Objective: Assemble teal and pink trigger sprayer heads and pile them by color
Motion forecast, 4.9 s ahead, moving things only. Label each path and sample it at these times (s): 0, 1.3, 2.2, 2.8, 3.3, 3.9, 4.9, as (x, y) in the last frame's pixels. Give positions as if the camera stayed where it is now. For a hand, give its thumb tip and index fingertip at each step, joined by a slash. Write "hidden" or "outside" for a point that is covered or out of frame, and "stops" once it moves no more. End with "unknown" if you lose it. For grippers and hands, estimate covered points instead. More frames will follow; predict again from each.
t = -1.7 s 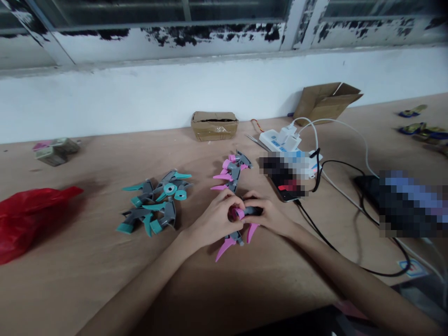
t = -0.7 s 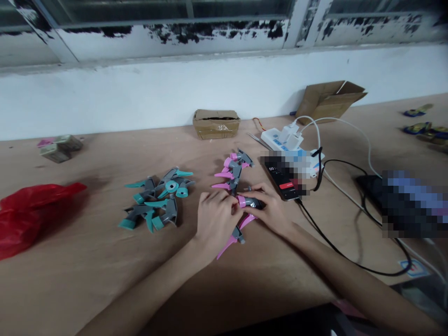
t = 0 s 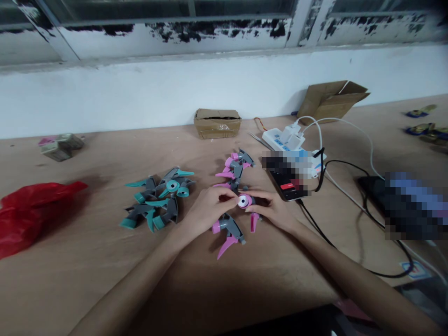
pink and grey trigger sprayer head: (249, 204) (254, 205) (254, 203) (247, 180) (216, 203) stops
pink and grey trigger sprayer head: (230, 231) (230, 231) (230, 231) (230, 231) (233, 232) (240, 228) (236, 235)
left hand: (239, 199)/(240, 205) (241, 206)/(240, 207) (240, 203)/(241, 203) (216, 217)/(217, 207) (225, 234)/(224, 220) (227, 226)/(227, 221) (227, 238)/(226, 227)
right hand: (245, 211)/(240, 193) (246, 211)/(240, 197) (245, 209)/(241, 197) (238, 180)/(237, 170) (229, 219)/(225, 193) (232, 233)/(227, 217) (227, 243)/(224, 226)

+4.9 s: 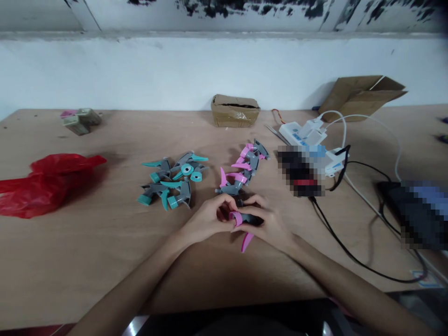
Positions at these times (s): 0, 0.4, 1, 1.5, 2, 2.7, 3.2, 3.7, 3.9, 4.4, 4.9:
pink and grey trigger sprayer head: (246, 221) (247, 217) (243, 218) (261, 200) (246, 216) (247, 217) (246, 219) (251, 225) (248, 220) stops
small white gasket ring: hidden hidden hidden (227, 196) (241, 209) (241, 211) (241, 212) (242, 214) (242, 215) hidden hidden
left hand: (237, 223)/(236, 213) (239, 221)/(240, 211) (234, 214)/(235, 216) (222, 198)/(225, 201) (235, 209)/(235, 213) (238, 216)/(240, 212) (236, 217)/(238, 216) (244, 221)/(244, 221) (237, 216)/(243, 215) (238, 219)/(247, 217) (238, 217)/(239, 218)
right hand: (237, 228)/(234, 212) (240, 220)/(237, 207) (238, 219)/(235, 206) (254, 205)/(255, 191) (242, 219)/(240, 203) (242, 222)/(239, 205) (241, 223)/(239, 208) (250, 210)/(240, 211) (249, 221)/(236, 208) (244, 222)/(238, 208) (243, 219)/(240, 207)

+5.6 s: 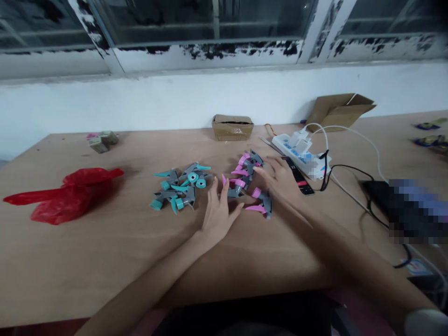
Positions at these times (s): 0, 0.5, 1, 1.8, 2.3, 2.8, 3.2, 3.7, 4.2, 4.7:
teal and grey trigger sprayer head: (187, 197) (187, 197) (187, 197) (187, 197) (187, 197) (191, 191) (201, 197) (223, 207) (222, 200) (228, 208)
metal tweezers: (270, 146) (270, 146) (270, 146) (270, 146) (259, 147) (244, 149) (228, 151) (249, 196) (240, 205) (243, 209)
left hand: (240, 202)/(230, 181) (213, 179)/(208, 167) unknown
right hand: (256, 171)/(258, 161) (249, 189)/(253, 165) (224, 199)/(230, 172) (218, 183)/(224, 163) (257, 138)/(261, 132) (248, 141)/(250, 135) (234, 158)/(231, 159) (252, 198)/(247, 199) (254, 211)/(243, 203) (258, 214)/(245, 205)

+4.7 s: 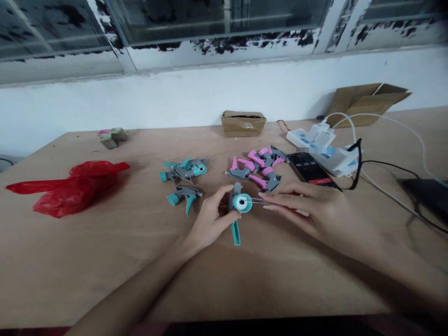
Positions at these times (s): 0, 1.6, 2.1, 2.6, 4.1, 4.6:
teal and grey trigger sprayer head: (240, 203) (249, 207) (247, 206) (246, 202) (227, 200) (224, 197)
metal tweezers: (260, 201) hidden hidden hidden (236, 214) (237, 199)
left hand: (241, 212)/(240, 191) (247, 217)/(254, 209) (246, 215)/(250, 218) (247, 212)/(248, 191) (232, 200)/(219, 200) (232, 198)/(218, 197)

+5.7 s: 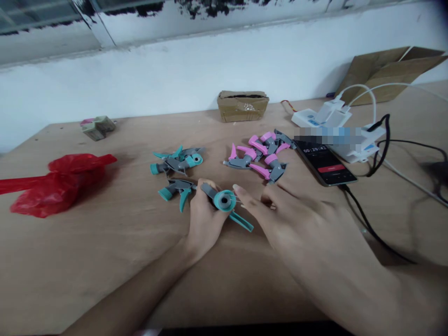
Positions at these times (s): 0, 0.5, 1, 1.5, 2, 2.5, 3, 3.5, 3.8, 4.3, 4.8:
teal and grey trigger sprayer head: (224, 201) (223, 199) (227, 200) (227, 201) (226, 201) (225, 199) (227, 199) (226, 197) (233, 195) (236, 194) (237, 196)
metal tweezers: (239, 201) (236, 199) (241, 196) (240, 197) (239, 194) (240, 194) (239, 193) (241, 188) (249, 183) (268, 187) (261, 194)
left hand: (228, 199)/(218, 197) (229, 198)/(217, 196) (233, 199)/(221, 200) (236, 202)/(223, 199) (237, 202)/(222, 198) (236, 199)/(221, 197) (234, 200)/(220, 197) (243, 204)/(221, 182) (237, 200)/(232, 185) (235, 204)/(235, 181) (235, 206)/(235, 184)
right hand: (267, 208)/(242, 193) (261, 206)/(237, 189) (261, 207)/(235, 190) (254, 198)/(240, 204) (257, 196)/(232, 193) (253, 196)/(236, 193) (256, 200)/(236, 195) (250, 192)/(235, 201) (258, 186)/(246, 191) (280, 188)/(278, 197) (274, 191)/(275, 204)

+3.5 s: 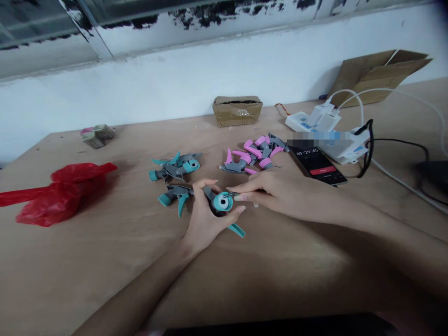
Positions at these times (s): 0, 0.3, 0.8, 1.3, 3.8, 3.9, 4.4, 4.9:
teal and grey trigger sprayer head: (222, 203) (228, 200) (230, 200) (231, 202) (232, 206) (232, 206) (230, 202) (233, 206)
metal tweezers: (234, 194) (242, 189) (258, 195) (252, 201) (248, 199) (248, 197) (241, 194) hidden
left hand: (238, 209)/(216, 188) (232, 205)/(228, 191) (229, 210)/(229, 188) (230, 211)/(228, 191) (233, 213)/(229, 208) (231, 211)/(227, 207) (238, 205)/(227, 204) (234, 209)/(231, 207)
right hand: (243, 198)/(230, 206) (250, 192)/(240, 196) (268, 195)/(267, 203) (263, 198)/(265, 210) (273, 219)/(259, 227) (273, 214)/(254, 220) (253, 188)/(255, 197) unknown

